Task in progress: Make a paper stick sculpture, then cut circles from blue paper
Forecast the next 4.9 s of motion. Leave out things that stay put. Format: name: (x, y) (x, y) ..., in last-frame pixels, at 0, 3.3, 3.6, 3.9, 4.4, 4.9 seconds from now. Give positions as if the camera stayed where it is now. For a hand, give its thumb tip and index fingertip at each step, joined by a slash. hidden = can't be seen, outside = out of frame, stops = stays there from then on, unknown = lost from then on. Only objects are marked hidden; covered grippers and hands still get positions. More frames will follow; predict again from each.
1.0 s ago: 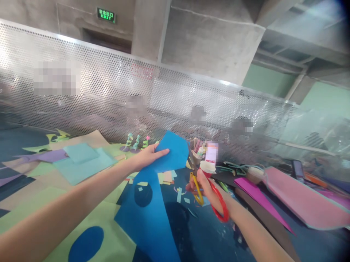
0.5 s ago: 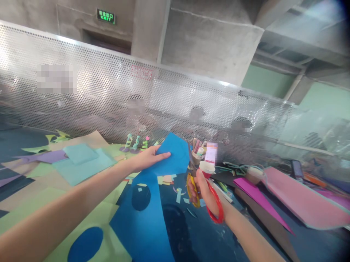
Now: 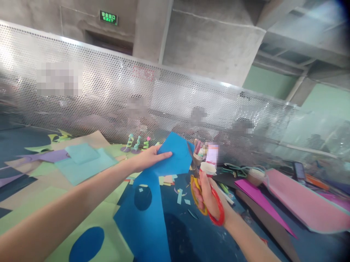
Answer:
blue paper sheet with a round hole: (153, 181) (148, 160) (149, 160) (147, 154) (143, 146) (143, 137)
left hand: (173, 153)/(174, 155) (184, 157)/(188, 154) (184, 157)/(186, 148) (183, 154)/(185, 146) (178, 150)/(181, 145) (175, 147)/(177, 141)
right hand: (197, 174)/(197, 194) (216, 170)/(196, 187) (217, 171)/(196, 189) (213, 170)/(199, 189) (207, 169)/(203, 192) (203, 172)/(203, 194)

